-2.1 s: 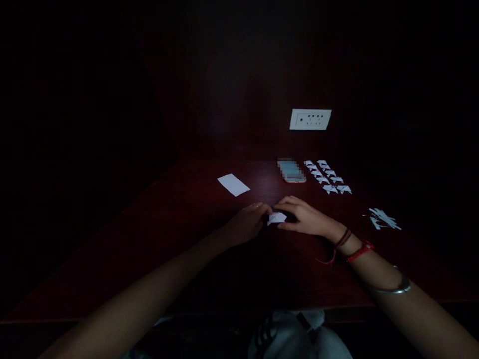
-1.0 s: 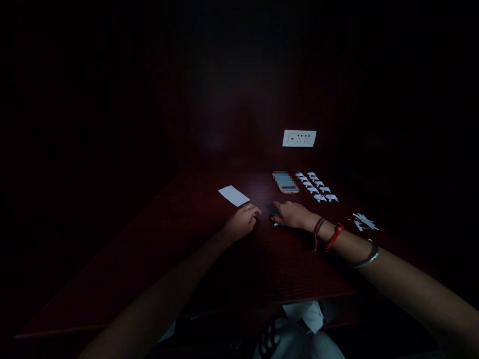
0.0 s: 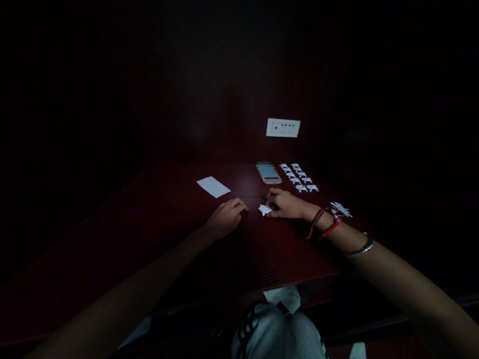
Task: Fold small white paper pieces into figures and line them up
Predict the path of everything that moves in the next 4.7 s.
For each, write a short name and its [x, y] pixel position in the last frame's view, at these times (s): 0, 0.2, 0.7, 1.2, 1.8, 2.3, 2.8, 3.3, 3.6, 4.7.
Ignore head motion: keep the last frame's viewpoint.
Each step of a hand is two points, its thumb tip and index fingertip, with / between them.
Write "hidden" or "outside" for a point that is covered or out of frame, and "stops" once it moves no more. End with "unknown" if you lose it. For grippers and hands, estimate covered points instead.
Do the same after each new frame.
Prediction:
small folded white paper figure: [265, 209] [292, 197] [313, 192] [323, 183] [306, 196] stops
white paper sheet: [214, 186] [214, 186] [214, 186] [214, 186] [214, 186] [214, 186] [213, 188] [212, 189] [214, 190] [266, 212]
left hand: [239, 214]/[250, 211] [252, 212]/[262, 209] [291, 205]/[296, 199] [299, 194]/[303, 188] [289, 196]/[293, 191] [246, 200]/[252, 193] [202, 193]/[208, 185] [203, 195]/[209, 189] [204, 195]/[209, 188] [242, 214]/[253, 210]
right hand: [269, 216]/[267, 207] [297, 202]/[292, 195] [317, 196]/[312, 192] [326, 185]/[322, 182] [311, 200]/[305, 195] [282, 189]/[279, 186] [223, 197]/[216, 188] [218, 196]/[217, 194] [220, 189]/[221, 190] [266, 208]/[263, 200]

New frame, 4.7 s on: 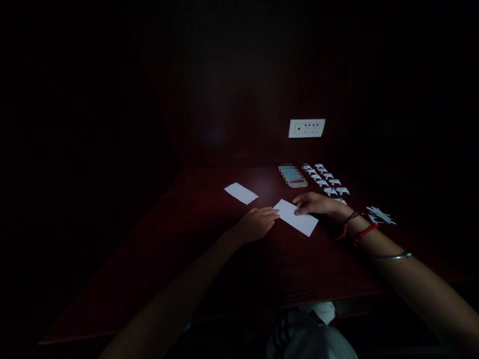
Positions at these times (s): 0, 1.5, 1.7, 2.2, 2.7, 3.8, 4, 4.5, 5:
white paper sheet: [296, 217] [296, 226] stops
right hand: [298, 214]/[292, 205] [294, 217]/[286, 218] [294, 217]/[286, 218] [294, 218]/[286, 219] [298, 218]/[285, 218] [299, 215]/[287, 217] [299, 215]/[288, 217] [293, 215]/[284, 215] [306, 214]/[302, 218]

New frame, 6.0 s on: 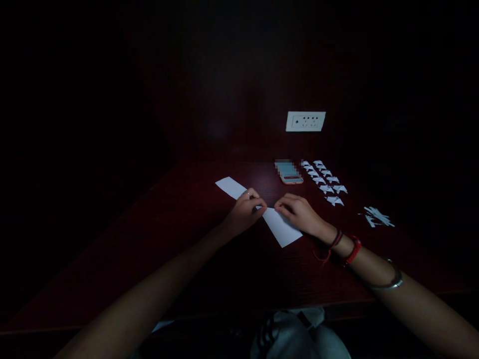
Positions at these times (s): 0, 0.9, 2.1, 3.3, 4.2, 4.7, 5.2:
white paper sheet: [282, 227] [283, 227] [287, 230] [280, 215] stops
left hand: [265, 207]/[267, 210] [265, 208]/[267, 209] [269, 211]/[270, 212] [273, 228]/[274, 220] stops
right hand: [278, 208]/[275, 211] [282, 209]/[280, 209] [281, 212]/[280, 215] [287, 218]/[286, 204] [289, 209]/[286, 197] [291, 204]/[290, 193] [289, 207]/[289, 192]

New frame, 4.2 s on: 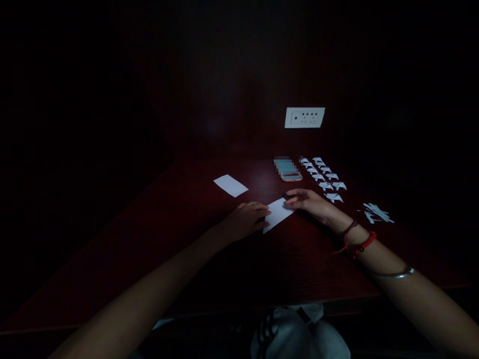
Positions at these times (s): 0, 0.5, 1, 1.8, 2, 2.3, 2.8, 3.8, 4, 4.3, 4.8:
right hand: [288, 205]/[286, 194] [291, 201]/[289, 189] [289, 204]/[289, 189] [291, 204]/[286, 193] [292, 208]/[283, 208] [292, 216]/[280, 217] [290, 218]/[281, 219] [292, 216]/[280, 220] [288, 212]/[276, 209] [285, 214]/[276, 212] [284, 214]/[276, 213]

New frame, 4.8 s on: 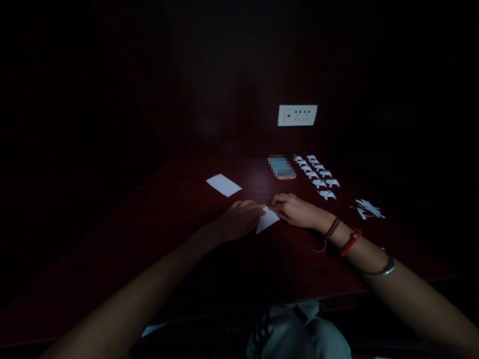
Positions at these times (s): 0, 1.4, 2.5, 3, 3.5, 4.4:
left hand: [260, 221]/[267, 215] [261, 207]/[263, 208] [256, 206]/[258, 210] [254, 205]/[256, 209] [246, 200]/[247, 202] [261, 220]/[270, 214]
right hand: [277, 213]/[269, 213] [273, 208]/[269, 209] [279, 209]/[277, 213] [283, 203]/[277, 199] [281, 204]/[278, 206] [277, 212]/[275, 208]

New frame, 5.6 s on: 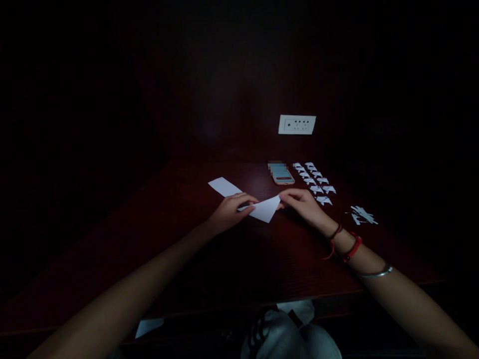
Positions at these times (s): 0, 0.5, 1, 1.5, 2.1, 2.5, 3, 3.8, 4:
white paper sheet: [265, 209] [260, 221] [261, 227] stops
left hand: [254, 207]/[259, 203] [253, 215]/[257, 214] [262, 222]/[264, 219] [263, 220]/[267, 220] [265, 219]/[269, 220] [261, 221]/[270, 221] [255, 220]/[267, 219] [250, 223]/[271, 221] [249, 223]/[270, 221]
right hand: [282, 196]/[276, 201] [278, 213]/[274, 208] [276, 218]/[272, 218] [275, 217]/[272, 218] [275, 219]/[268, 221] [279, 220]/[271, 223] [283, 223]/[278, 224] stops

